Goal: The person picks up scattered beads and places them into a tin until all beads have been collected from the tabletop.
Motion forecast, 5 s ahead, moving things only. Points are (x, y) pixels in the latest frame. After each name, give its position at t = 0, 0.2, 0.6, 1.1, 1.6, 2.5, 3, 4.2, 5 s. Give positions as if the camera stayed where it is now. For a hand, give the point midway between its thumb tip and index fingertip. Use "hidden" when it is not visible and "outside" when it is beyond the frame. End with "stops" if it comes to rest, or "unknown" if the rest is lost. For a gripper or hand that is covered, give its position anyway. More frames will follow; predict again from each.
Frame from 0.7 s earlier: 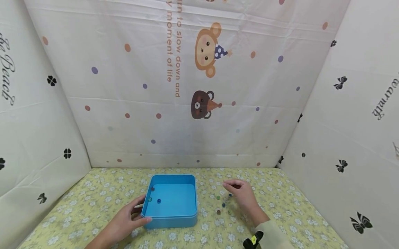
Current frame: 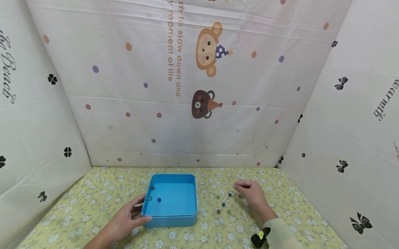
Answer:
right hand: (235, 187) (237, 188) (239, 192) (241, 195) (240, 198) stops

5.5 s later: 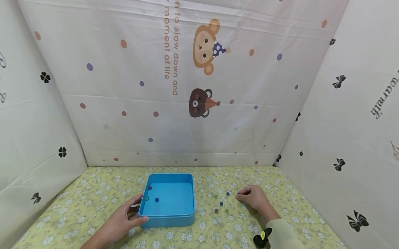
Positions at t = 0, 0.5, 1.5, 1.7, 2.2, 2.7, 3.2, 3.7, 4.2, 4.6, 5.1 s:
dark teal glass bead: (238, 194) (235, 195) (229, 193) (228, 193) (223, 192) (219, 192) (212, 191) (206, 190) (202, 189) (198, 187) (191, 186)
right hand: (239, 199) (236, 199) (230, 197) (228, 196) (224, 194) (219, 194) (212, 193) (207, 192) (201, 191) (197, 190) (191, 189)

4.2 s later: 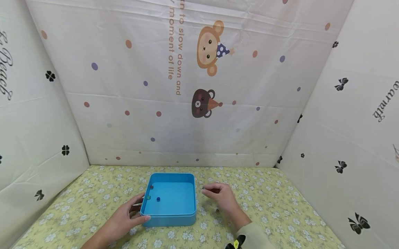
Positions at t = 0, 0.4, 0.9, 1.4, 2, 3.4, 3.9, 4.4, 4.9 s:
dark teal glass bead: (203, 189) (200, 187) (193, 186) (188, 184) (183, 184) (170, 188) (168, 192) stops
right hand: (203, 191) (199, 190) (193, 189) (188, 188) (181, 188) (169, 193) (167, 196) stops

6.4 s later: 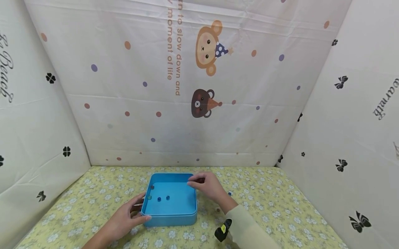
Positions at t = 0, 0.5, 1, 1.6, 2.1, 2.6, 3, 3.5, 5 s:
right hand: (188, 184) (198, 181) (206, 181) (216, 181) (222, 184) (226, 187) (229, 189) (231, 192) (230, 197)

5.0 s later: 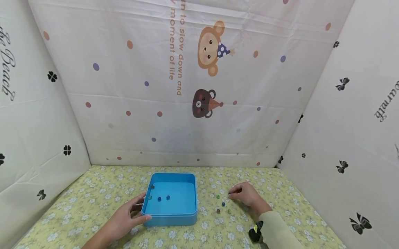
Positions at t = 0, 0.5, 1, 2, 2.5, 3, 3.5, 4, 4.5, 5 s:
dark blue glass bead: (229, 194) (229, 193) (229, 194) (230, 193) (228, 193) (227, 191) (222, 189) (217, 189) (211, 189) (205, 189)
right hand: (231, 198) (231, 198) (231, 198) (231, 197) (229, 197) (227, 194) (222, 193) (217, 192) (212, 192) (206, 191)

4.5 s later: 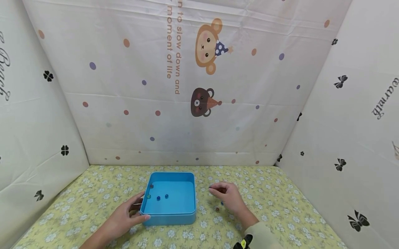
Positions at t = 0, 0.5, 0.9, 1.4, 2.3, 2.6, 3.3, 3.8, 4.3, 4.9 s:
dark blue glass bead: (210, 187) (204, 187) (201, 187) (196, 186) (188, 185) (185, 185) (177, 187) (174, 191) (173, 192) (172, 198)
right hand: (210, 191) (205, 190) (201, 189) (195, 189) (188, 189) (185, 189) (176, 192) (173, 196) stops

